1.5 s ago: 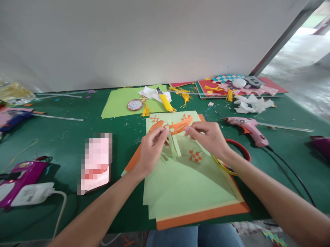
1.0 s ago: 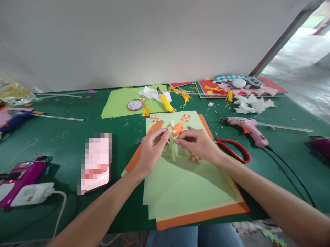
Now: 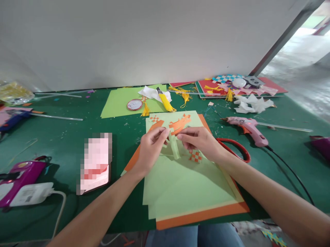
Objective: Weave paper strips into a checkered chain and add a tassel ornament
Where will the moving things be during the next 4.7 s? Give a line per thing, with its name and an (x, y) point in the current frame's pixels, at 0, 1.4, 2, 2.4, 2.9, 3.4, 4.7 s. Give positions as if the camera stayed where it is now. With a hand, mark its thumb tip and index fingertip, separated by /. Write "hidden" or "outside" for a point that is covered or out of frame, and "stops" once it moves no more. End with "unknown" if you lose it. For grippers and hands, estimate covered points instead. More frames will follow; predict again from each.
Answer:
woven bunch of orange and green paper strips: (173, 132) (175, 131) (175, 131) (178, 138) (183, 145) (183, 143) (178, 138)
left hand: (169, 130)/(169, 139) (173, 133)/(172, 140) (172, 133)/(170, 141) (174, 138)/(170, 146) (179, 142)/(173, 152) (178, 140)/(177, 148) (175, 134)/(176, 142)
right hand: (177, 136)/(178, 143) (176, 136)/(182, 140) (178, 134)/(184, 141) (207, 111)/(204, 112) (186, 135)/(177, 137) (185, 138)/(178, 141) (183, 137)/(177, 132)

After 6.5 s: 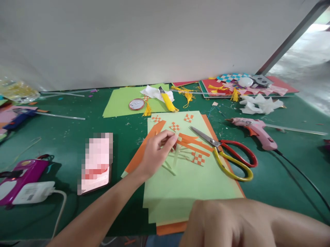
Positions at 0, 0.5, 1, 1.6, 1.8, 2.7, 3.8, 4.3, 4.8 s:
woven bunch of orange and green paper strips: (181, 140) (182, 139) (182, 139) (174, 131) (174, 130) (176, 131) (185, 142) stops
left hand: (177, 137)/(176, 146) (178, 137)/(178, 145) (178, 137)/(178, 145) (170, 130)/(170, 139) (171, 130)/(171, 139) (173, 132)/(173, 138) (182, 139)/(180, 148) (182, 139)/(182, 147) (181, 139)/(175, 140)

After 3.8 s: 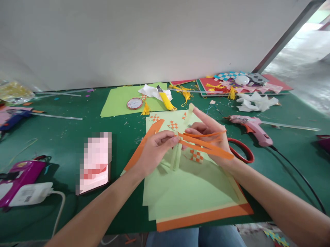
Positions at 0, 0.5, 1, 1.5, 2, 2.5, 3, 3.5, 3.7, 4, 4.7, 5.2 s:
woven bunch of orange and green paper strips: (183, 139) (183, 139) (183, 139) (183, 139) (180, 136) (179, 133) (180, 133) (180, 134) (180, 136) (181, 139) (180, 135) (181, 138)
left hand: (180, 137)/(178, 146) (180, 137)/(180, 145) (179, 137)/(173, 138) (179, 136)/(173, 136) (174, 132)/(172, 138) (174, 132)/(171, 139) (174, 132)/(173, 137) (174, 133)/(173, 137) (174, 133)/(176, 136) (174, 133)/(177, 134) (175, 134)/(174, 128) (178, 137)/(176, 136)
right hand: (188, 132)/(190, 106) (185, 143)/(183, 133) (183, 144)/(181, 144) (183, 143)/(180, 142) (177, 143)/(178, 144) (175, 141)/(177, 148) (177, 143)/(185, 153) (176, 145)/(188, 155) (182, 140)/(184, 151) (187, 139)/(177, 134) (189, 121)/(189, 126) (184, 136)/(185, 142)

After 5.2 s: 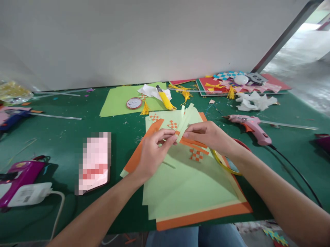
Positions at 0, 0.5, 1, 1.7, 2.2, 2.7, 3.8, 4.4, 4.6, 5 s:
woven bunch of orange and green paper strips: (180, 137) (181, 137) (180, 137) (180, 137) (180, 137) (173, 131) (164, 124) (171, 128) (174, 130) (176, 132)
single light green paper strip: (168, 163) (168, 163) (168, 163) (169, 163) (169, 164) (166, 162) (163, 158) (164, 158) (166, 159) (168, 159)
left hand: (178, 137)/(176, 135) (178, 136)/(178, 140) (179, 137)/(178, 141) (179, 138)/(178, 139) (177, 140)/(178, 143) (173, 132)/(173, 136) (164, 125)/(163, 127) (171, 130)/(169, 133) (173, 133)/(171, 136) (174, 134)/(173, 136)
right hand: (183, 136)/(185, 142) (182, 137)/(187, 141) (182, 142)/(187, 143) (182, 138)/(183, 137) (186, 130)/(186, 136) (184, 139)/(172, 142) (180, 133)/(175, 141) (177, 135)/(184, 148) (178, 135)/(186, 147) (182, 134)/(182, 139)

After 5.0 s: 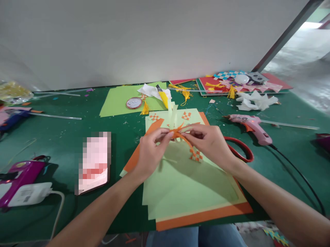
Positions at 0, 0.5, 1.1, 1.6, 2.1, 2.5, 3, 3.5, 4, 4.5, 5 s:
woven bunch of orange and green paper strips: (175, 132) (180, 137) (181, 139) (179, 136) (178, 136) (177, 135) (177, 134) (181, 137) (180, 137) (178, 134) (181, 137)
single light green paper strip: (168, 159) (170, 161) (168, 169) (167, 168) (152, 187) stops
left hand: (174, 134)/(173, 136) (179, 139)/(179, 142) (184, 146)/(183, 139) (180, 142)/(179, 136) (179, 141)/(176, 132) (177, 142)/(178, 127) (176, 140)/(177, 126) (177, 139)/(177, 128) (177, 136)/(177, 130) (174, 134)/(173, 129) (177, 137)/(177, 134)
right hand: (182, 134)/(182, 139) (184, 132)/(186, 134) (184, 130)/(187, 118) (181, 135)/(187, 111) (183, 138)/(179, 117) (183, 137)/(179, 119) (183, 137)/(179, 119) (182, 134)/(182, 116) (182, 134)/(182, 115) (183, 129)/(188, 123) (182, 136)/(185, 140)

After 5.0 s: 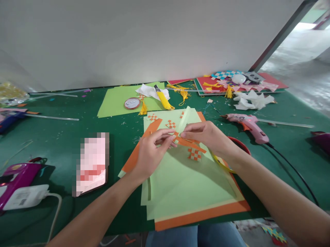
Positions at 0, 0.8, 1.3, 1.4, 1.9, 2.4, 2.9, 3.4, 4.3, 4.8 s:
woven bunch of orange and green paper strips: (179, 137) (179, 136) (159, 121) (156, 117) (146, 111) (154, 117) (162, 123) (166, 125) (165, 126) (166, 130)
single light green paper strip: (150, 187) (150, 187) (150, 187) (150, 187) (150, 187) (175, 134) (188, 153) (185, 160) stops
left hand: (175, 137)/(175, 134) (176, 138)/(175, 132) (160, 123)/(158, 125) (155, 120)/(153, 122) (143, 117)/(142, 118) (156, 121)/(153, 124) (164, 125)/(163, 125) (166, 127)/(165, 132) (167, 128)/(161, 127) (167, 128)/(167, 127)
right hand: (180, 135)/(184, 140) (179, 134)/(185, 140) (192, 116)/(189, 114) (191, 118)/(189, 115) (160, 175)/(147, 171) (179, 140)/(179, 144) (185, 125)/(180, 131) (182, 127)/(179, 139) (180, 137)/(177, 142) (181, 137)/(177, 142)

